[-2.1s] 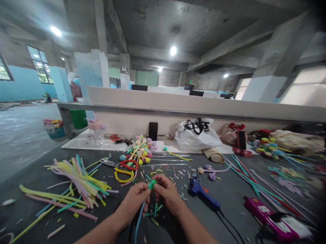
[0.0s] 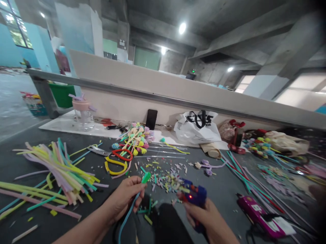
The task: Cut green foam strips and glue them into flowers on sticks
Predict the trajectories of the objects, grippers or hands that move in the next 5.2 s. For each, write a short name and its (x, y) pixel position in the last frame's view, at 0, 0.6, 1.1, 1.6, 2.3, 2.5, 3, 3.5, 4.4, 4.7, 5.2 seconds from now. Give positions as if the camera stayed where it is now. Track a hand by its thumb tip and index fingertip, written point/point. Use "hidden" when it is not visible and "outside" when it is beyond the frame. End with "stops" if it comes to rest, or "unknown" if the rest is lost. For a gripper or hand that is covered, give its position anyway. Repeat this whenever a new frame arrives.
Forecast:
green flower on blue stem: (145, 179) (148, 182) (148, 183) (149, 183) (149, 183) (145, 180) (133, 164) (133, 162) (141, 170) (142, 173) (145, 176)
blue hot glue gun: (194, 193) (171, 213) (169, 211) (173, 207) (189, 194) (201, 188) (208, 192) stops
short green foam piece: hidden hidden hidden hidden hidden hidden hidden hidden (157, 192) (158, 185) (152, 190)
left hand: (147, 183)/(143, 189) (147, 190)/(143, 195) (147, 192)/(144, 196) (146, 193)/(145, 195) (147, 190)/(143, 195) (145, 185)/(142, 193) (135, 170)/(133, 174) (134, 168)/(132, 172) (141, 174)/(137, 183) (143, 178)/(138, 186) (146, 181)/(142, 188)
right hand: (185, 201)/(179, 197) (164, 220)/(165, 217) (164, 219)/(164, 219) (166, 214)/(168, 218) (183, 200)/(187, 196) (200, 194)/(204, 187) (174, 180)/(169, 176) (141, 181)/(140, 183) (161, 189)/(156, 190) (162, 186)/(157, 186) (159, 191)/(155, 193)

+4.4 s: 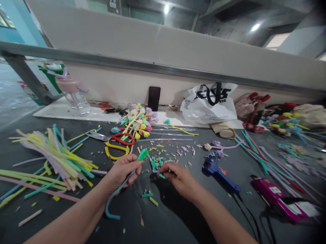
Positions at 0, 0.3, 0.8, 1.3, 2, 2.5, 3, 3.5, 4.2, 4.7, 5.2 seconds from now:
green flower on blue stem: (143, 155) (144, 158) (147, 162) (151, 166) (154, 173) (155, 178) (156, 178) (156, 179) (157, 177) (159, 182) (160, 187)
short green foam piece: (162, 176) (164, 169) (157, 175) (153, 177) (158, 176) (157, 179) (157, 179) hidden hidden hidden hidden
left hand: (143, 159)/(139, 169) (145, 163)/(141, 172) (149, 167)/(144, 175) (151, 171)/(146, 176) (152, 181)/(151, 183) (150, 186)/(153, 188) (154, 183)/(151, 189) (157, 181)/(152, 189) (157, 179)/(152, 188) (158, 183)/(156, 192) (161, 190)/(155, 194)
right hand: (166, 174)/(161, 175) (168, 171)/(162, 171) (165, 176)/(160, 178) (160, 180)/(153, 177) (169, 174)/(163, 177) (169, 177)/(160, 180) (169, 179)/(158, 181) (163, 178)/(157, 174) (164, 177)/(159, 171) (160, 179)/(158, 176) (167, 189)/(162, 183)

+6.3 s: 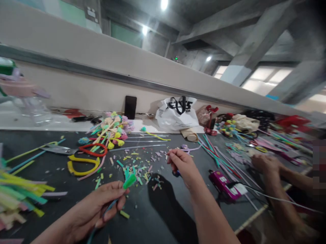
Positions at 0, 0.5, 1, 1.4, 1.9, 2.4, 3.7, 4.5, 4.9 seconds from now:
green flower on blue stem: (129, 182) (114, 163) (111, 159) (118, 163) (123, 169) (126, 172) (126, 176) (129, 180) (127, 181)
short green foam piece: hidden hidden hidden (131, 163) (132, 172) (129, 176) (129, 177) (130, 180) (133, 180)
left hand: (128, 188)/(127, 196) (113, 172)/(115, 174) (111, 167)/(113, 168) (117, 170)/(118, 173) (122, 175)/(119, 182) (124, 180)/(121, 183) (127, 178)/(124, 187) (127, 185)/(124, 193) (126, 182)/(125, 182)
right hand: (171, 153)/(169, 155) (160, 144)/(158, 144) (117, 164)/(119, 164) (133, 164)/(132, 163) (133, 171)/(135, 168) (134, 173)/(133, 177) (135, 175)/(133, 179) (128, 185)/(129, 178) (133, 182)/(130, 181)

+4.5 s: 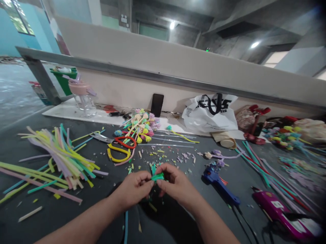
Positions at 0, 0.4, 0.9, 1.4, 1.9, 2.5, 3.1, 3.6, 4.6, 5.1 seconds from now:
green flower on blue stem: (157, 178) (155, 178) (155, 179) (157, 176) (157, 173) (159, 170) (164, 167) (164, 165) (157, 158) (155, 159)
blue hot glue gun: (220, 185) (220, 185) (220, 185) (220, 185) (220, 185) (220, 185) (220, 185) (220, 185) (220, 185) (215, 179)
left hand: (155, 182)/(152, 189) (155, 179)/(153, 179) (155, 179)/(151, 180) (153, 172)/(152, 176) (153, 176)/(152, 185) (147, 178)/(147, 181) (161, 172)/(159, 169) (163, 170)/(161, 172) (155, 161)/(151, 168) (151, 160)/(146, 171)
right hand: (157, 183)/(158, 176) (160, 181)/(158, 178) (157, 182)/(157, 179) (157, 178)/(158, 173) (163, 176)/(165, 170) (169, 178)/(165, 164) (168, 169)/(167, 163) (168, 167)/(167, 163) (168, 169)/(165, 163) (220, 186)/(220, 173)

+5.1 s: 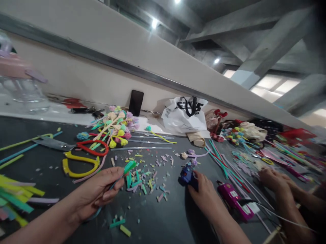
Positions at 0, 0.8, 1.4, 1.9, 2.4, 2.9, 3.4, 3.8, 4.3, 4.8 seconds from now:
green flower on blue stem: (129, 167) (128, 165) (127, 167) (129, 168) (129, 169) (129, 169) (129, 170) (130, 170) (131, 173) (142, 185)
blue hot glue gun: (188, 178) (163, 198) (165, 197) (167, 197) (164, 197) (160, 199) (161, 198) (163, 198) (185, 188) (192, 188)
left hand: (124, 170)/(117, 185) (123, 168)/(116, 177) (123, 174)/(117, 181) (124, 176)/(121, 181) (124, 176)/(121, 182) (124, 177)/(121, 181) (125, 177)/(120, 183) (125, 177)/(120, 184) (126, 177)/(121, 187) (137, 194)/(130, 199)
right hand: (192, 184)/(192, 171) (170, 189)/(153, 194) unknown

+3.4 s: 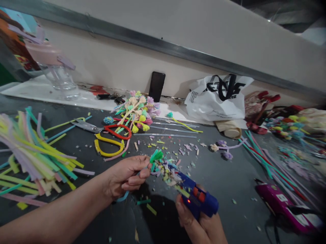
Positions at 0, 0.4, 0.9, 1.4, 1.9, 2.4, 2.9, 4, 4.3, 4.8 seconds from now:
green flower on blue stem: (155, 157) (156, 157) (158, 160) (172, 175) (184, 202) (191, 205) (176, 206) (167, 198) (170, 193) (142, 140)
blue hot glue gun: (192, 191) (195, 192) (218, 184) (225, 185) (231, 194) stops
left hand: (152, 163)/(147, 169) (152, 163)/(146, 169) (152, 164)/(148, 172) (166, 182)/(159, 187) (162, 212)/(167, 215) (169, 222)/(191, 203) (176, 196)/(171, 204) (164, 202)/(162, 206) (162, 195)/(160, 201) (139, 147)/(141, 153)
right hand: (178, 203)/(177, 201) (180, 202)/(178, 203) (210, 193)/(216, 182) (233, 196)/(240, 186) (187, 226)/(192, 197) (198, 213)/(198, 210) (189, 213)/(188, 216) (177, 200)/(174, 204) (179, 200)/(175, 190) (169, 159)/(165, 159)

